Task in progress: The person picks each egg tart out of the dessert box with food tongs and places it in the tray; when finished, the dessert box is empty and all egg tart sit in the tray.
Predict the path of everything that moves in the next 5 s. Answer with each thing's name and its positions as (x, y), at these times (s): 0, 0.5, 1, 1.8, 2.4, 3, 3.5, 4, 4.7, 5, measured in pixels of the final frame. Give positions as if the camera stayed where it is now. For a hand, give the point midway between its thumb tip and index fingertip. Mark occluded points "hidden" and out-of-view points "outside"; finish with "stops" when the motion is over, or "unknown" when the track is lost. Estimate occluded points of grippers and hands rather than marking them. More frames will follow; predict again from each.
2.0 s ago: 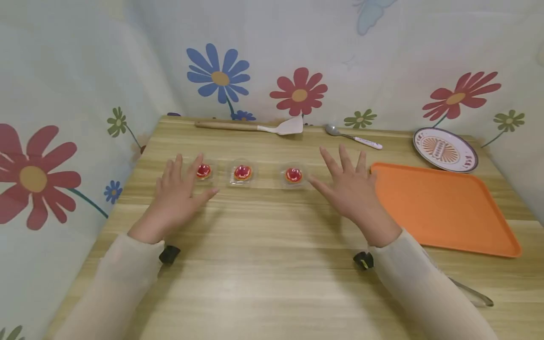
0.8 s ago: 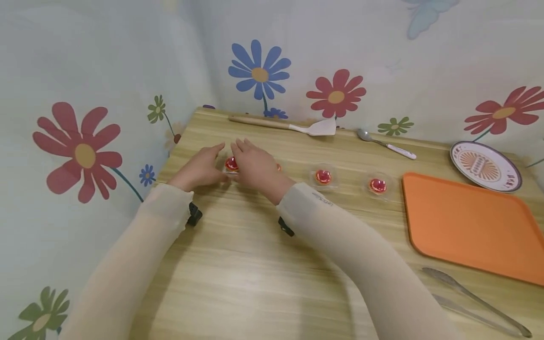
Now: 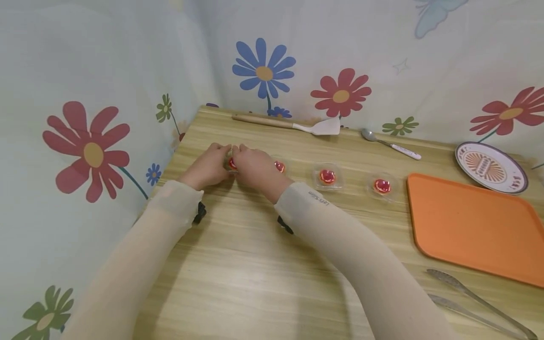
clear plastic dome lid: (232, 162) (230, 162) (231, 161) (235, 159) (230, 150) (228, 187) (225, 208) (225, 211) (232, 214) (232, 214)
left hand: (229, 159) (229, 161) (232, 166) (229, 156) (215, 148) (213, 173) (212, 194) (213, 198) (231, 170) (252, 164)
right hand: (231, 162) (228, 161) (229, 159) (230, 151) (229, 150) (237, 172) (236, 193) (235, 197) (252, 164) (262, 165)

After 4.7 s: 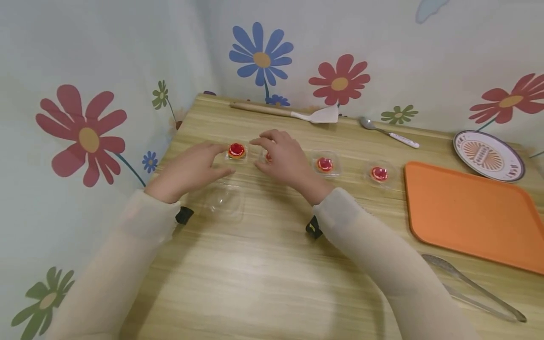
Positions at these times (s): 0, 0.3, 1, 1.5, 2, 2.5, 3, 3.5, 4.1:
clear plastic dome lid: (270, 156) (270, 156) (275, 155) (275, 155) (275, 156) (275, 156) (276, 156) (277, 153) (281, 141)
left hand: (228, 160) (249, 154) (268, 149) (268, 146) (264, 153) (266, 153) (266, 160) (270, 159) (269, 140)
right hand: (249, 154) (259, 155) (266, 156) (270, 154) (271, 158) (272, 157) (273, 156) (271, 154) (276, 142)

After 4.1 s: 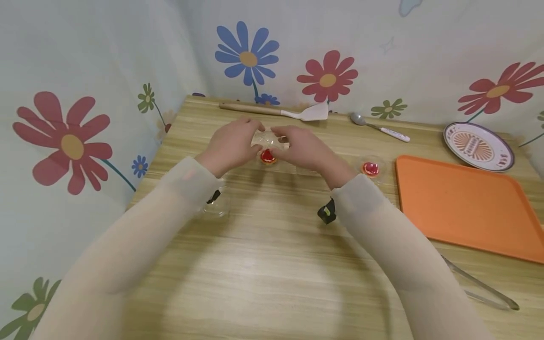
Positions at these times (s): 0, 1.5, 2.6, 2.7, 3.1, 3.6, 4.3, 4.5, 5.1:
clear plastic dome lid: (269, 141) (273, 200) stops
left hand: (258, 140) (255, 185) (271, 171) (276, 165) (292, 152) (304, 156) (307, 157) (307, 160) (304, 165)
right hand: (265, 141) (276, 184) (278, 170) (281, 166) (296, 158) (305, 158) (304, 158) (306, 161) (310, 165)

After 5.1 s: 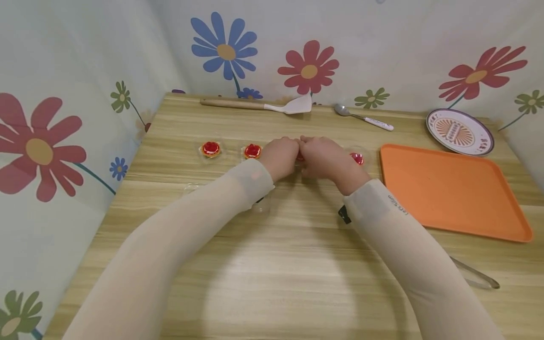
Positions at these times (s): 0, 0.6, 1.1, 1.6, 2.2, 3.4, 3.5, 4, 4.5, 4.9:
clear plastic dome lid: (300, 156) (299, 156) (299, 157) (299, 156) (297, 156) (299, 155) (299, 152) (301, 140) (301, 155) (309, 169)
left hand: (289, 159) (288, 162) (289, 165) (289, 164) (286, 164) (287, 157) (287, 156) (290, 139) (283, 152) (294, 159)
right hand: (294, 160) (295, 161) (295, 160) (293, 158) (293, 157) (294, 153) (295, 150) (296, 137) (308, 139) (314, 157)

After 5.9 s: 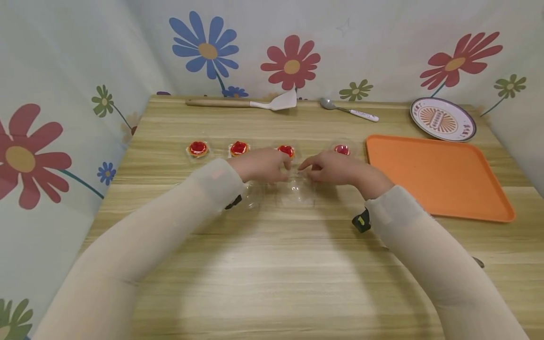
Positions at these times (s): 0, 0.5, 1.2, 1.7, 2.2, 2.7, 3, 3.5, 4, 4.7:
clear plastic dome lid: (342, 149) (342, 149) (342, 149) (345, 150) (344, 149) (345, 150) (345, 151) (344, 151) (346, 148) (352, 130)
left hand: (284, 175) (300, 156) (327, 148) (332, 145) (333, 151) (334, 150) (333, 151) (335, 156) (334, 154) (334, 124)
right hand: (298, 173) (308, 157) (340, 149) (336, 148) (336, 149) (339, 153) (339, 154) (340, 156) (339, 146) (348, 126)

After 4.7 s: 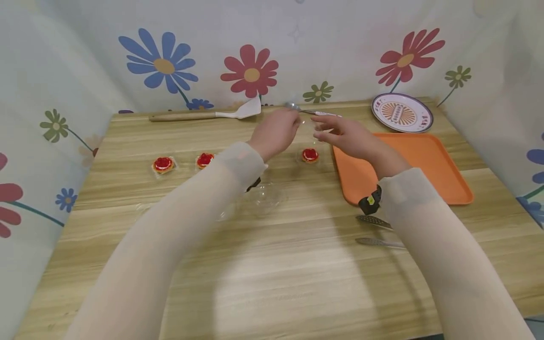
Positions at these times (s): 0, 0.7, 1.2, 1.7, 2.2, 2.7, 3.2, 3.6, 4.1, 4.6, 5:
clear plastic dome lid: (309, 131) (315, 162) (314, 177) (314, 190) stops
metal food tongs: (388, 235) (388, 235) (388, 235) (388, 235) (388, 235) (388, 235) (388, 235) (388, 235) (388, 235) (365, 224) (366, 221)
left hand: (294, 127) (297, 150) (293, 169) (291, 174) (294, 177) (290, 153) (207, 130) (131, 141) (147, 159) (157, 163) (159, 164)
right hand: (307, 128) (314, 146) (312, 166) (314, 173) (313, 173) (320, 168) (341, 193) (363, 221) (374, 236) (378, 238) (381, 236)

